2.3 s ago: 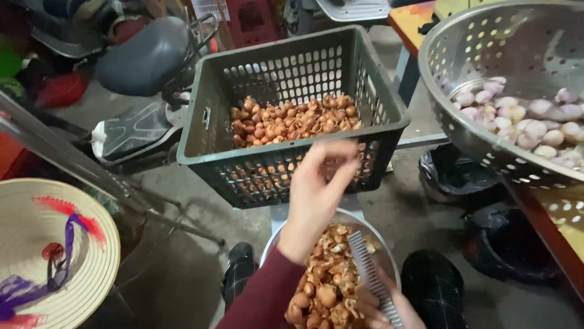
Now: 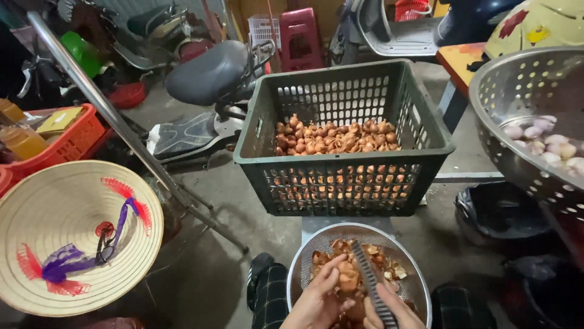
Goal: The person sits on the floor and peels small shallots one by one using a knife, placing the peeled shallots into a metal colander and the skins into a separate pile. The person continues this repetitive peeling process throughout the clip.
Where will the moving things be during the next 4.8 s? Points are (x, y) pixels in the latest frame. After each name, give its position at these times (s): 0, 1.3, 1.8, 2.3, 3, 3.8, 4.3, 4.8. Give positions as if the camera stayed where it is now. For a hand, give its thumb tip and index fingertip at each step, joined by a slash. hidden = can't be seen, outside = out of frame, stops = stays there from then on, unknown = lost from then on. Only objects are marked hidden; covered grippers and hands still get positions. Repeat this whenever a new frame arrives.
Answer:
knife with ridged blade: (370, 281) (355, 262) (367, 260) (379, 258) (413, 290) (419, 284) (422, 294) (421, 294)
right hand: (374, 285)/(359, 266) (364, 271)/(357, 259) unknown

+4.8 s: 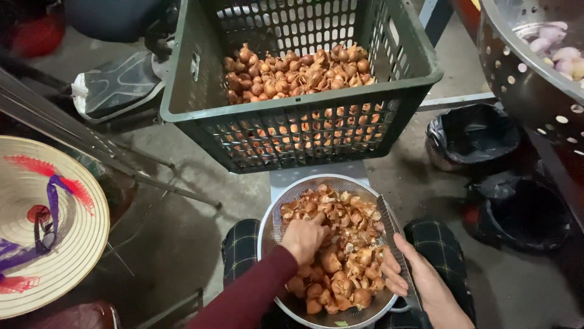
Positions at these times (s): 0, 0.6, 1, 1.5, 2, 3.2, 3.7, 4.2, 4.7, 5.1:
knife with ridged blade: (398, 249) (355, 252) (339, 238) (336, 238) (334, 242) (332, 241) (337, 237) (343, 237) (357, 239) (354, 230)
small shallot: hidden (327, 230) (334, 220) (333, 220) (331, 222) (327, 223) (320, 227) (325, 224) stops
left hand: (312, 237)/(327, 235) (332, 229)/(333, 220) (335, 218)/(343, 211) (330, 225)/(331, 217) (328, 228)/(332, 212) (320, 217)/(318, 214) (328, 224)/(321, 225) (328, 222)/(324, 216) (326, 229)/(325, 219) (321, 223)/(318, 215)
right hand: (396, 239)/(394, 270) (351, 245)/(347, 221) (338, 240)/(339, 209) (332, 242)/(337, 211) (330, 250)/(337, 209) (332, 247)/(336, 211) (334, 248)/(339, 212) (340, 246)/(337, 217) (358, 234)/(347, 229) (352, 233)/(352, 202)

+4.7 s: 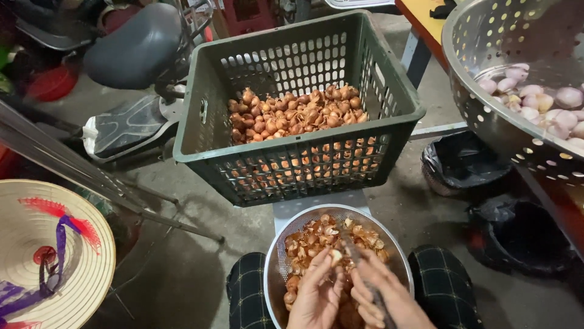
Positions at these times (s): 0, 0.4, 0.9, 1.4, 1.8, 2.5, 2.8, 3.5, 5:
knife with ridged blade: (360, 268) (357, 259) (340, 270) (363, 256) (350, 266) (348, 268) (350, 266) (349, 274) (347, 265)
small shallot: (334, 257) (331, 258) (324, 260) (338, 269) (331, 250) (333, 256) (334, 253) (332, 249) (328, 252)
left hand: (330, 259)/(329, 250) (325, 254)/(322, 245) (334, 262)/(333, 257) (341, 267)/(335, 255) (326, 248)/(325, 243) (335, 257)/(330, 255) (335, 255)/(330, 251) (331, 251)/(324, 248) (322, 250)/(314, 244)
right hand: (361, 263)/(351, 259) (355, 262)/(353, 231) (338, 276)/(337, 245) (356, 250)/(359, 240) (348, 253)/(339, 260) (346, 253)/(339, 256) (346, 255)/(342, 263) (337, 259)/(335, 238) (340, 254)/(342, 281)

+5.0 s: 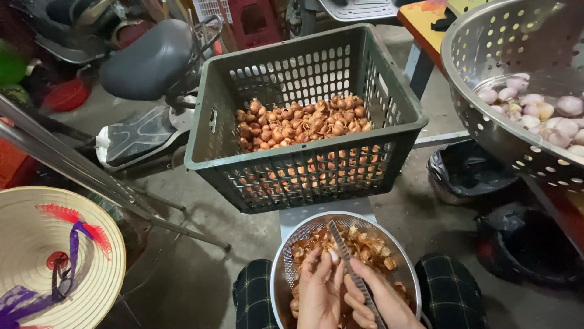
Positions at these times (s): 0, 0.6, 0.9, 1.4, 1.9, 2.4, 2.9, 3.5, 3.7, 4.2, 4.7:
knife with ridged blade: (352, 270) (336, 269) (353, 270) (351, 276) (357, 272) (362, 270) (377, 265) (375, 268) (349, 273) (355, 257) (372, 266)
small shallot: (333, 257) (329, 259) (334, 260) (333, 261) (337, 259) (338, 259) (331, 255) (333, 256) (331, 261) (340, 275) hidden
left hand: (327, 255)/(319, 249) (328, 257)/(330, 250) (329, 260)/(329, 256) (324, 258)/(327, 256) (331, 258)/(334, 250) (328, 258)/(333, 248) (327, 257)/(329, 249) (331, 258)/(331, 246) (337, 262)/(335, 246) (349, 275)/(345, 261) (569, 106)/(555, 64)
right hand: (345, 258)/(347, 285) (338, 269)/(335, 244) (348, 259)/(358, 298) (351, 264)/(336, 266) (352, 262)/(340, 267) (362, 258)/(354, 283) (373, 251)/(379, 288) (370, 259)/(373, 264) (349, 272)/(351, 245) (353, 269)/(346, 254) unknown

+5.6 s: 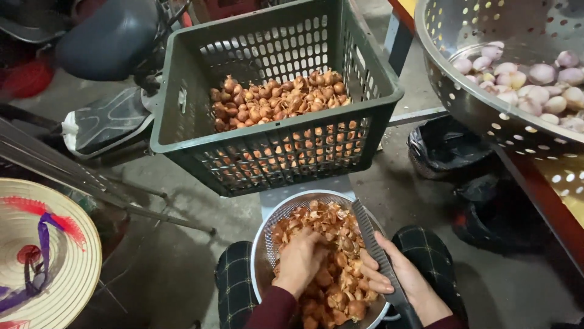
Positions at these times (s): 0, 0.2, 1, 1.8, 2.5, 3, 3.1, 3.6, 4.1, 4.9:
knife with ridged blade: (380, 256) (379, 252) (378, 251) (367, 251) (356, 249) (345, 257) (346, 258) (341, 254) (320, 256) (321, 252)
small shallot: hidden hidden hidden hidden hidden (317, 244) (317, 246) (314, 256) (317, 232) (324, 233)
left hand: (326, 251)/(324, 240) (351, 266)/(347, 238) (319, 245)/(332, 229) (291, 251)/(291, 229) (332, 240)/(325, 224) (331, 242)/(327, 232) (327, 243)/(328, 234) (306, 233)/(320, 228) (312, 236)/(319, 219) (321, 241)/(326, 221)
right hand: (375, 235)/(375, 265) (377, 235)/(378, 267) (377, 237)/(376, 267) (365, 237)/(346, 233) (356, 242)/(345, 220) (341, 247)/(344, 270) (346, 249)/(336, 257) (338, 251)/(349, 273) (322, 262)/(331, 221) (317, 260)/(325, 217)

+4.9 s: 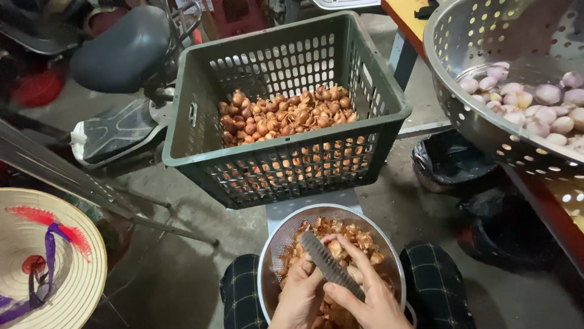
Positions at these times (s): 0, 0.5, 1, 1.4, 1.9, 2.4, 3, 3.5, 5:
knife with ridged blade: (332, 269) (335, 264) (334, 264) (336, 261) (342, 256) (345, 256) (343, 258) (346, 257) (336, 260)
small shallot: (334, 249) (339, 255) (320, 258) (319, 259) (332, 254) (336, 254) (329, 254) (330, 258) (321, 253)
left hand: (332, 257)/(335, 236) (337, 266)/(341, 245) (329, 252)/(321, 237) (334, 254)/(323, 249) (338, 254)/(332, 252) (339, 256)/(335, 251) (335, 251)/(337, 241) (337, 257)/(330, 251) (329, 253)/(317, 244)
right hand: (329, 278)/(335, 233) (333, 276)/(337, 242) (332, 273)/(338, 232) (335, 270)/(338, 230) (343, 265)/(341, 236) (348, 264)/(343, 238) (344, 269)/(342, 232) (343, 269)/(340, 239) (335, 265)/(328, 240)

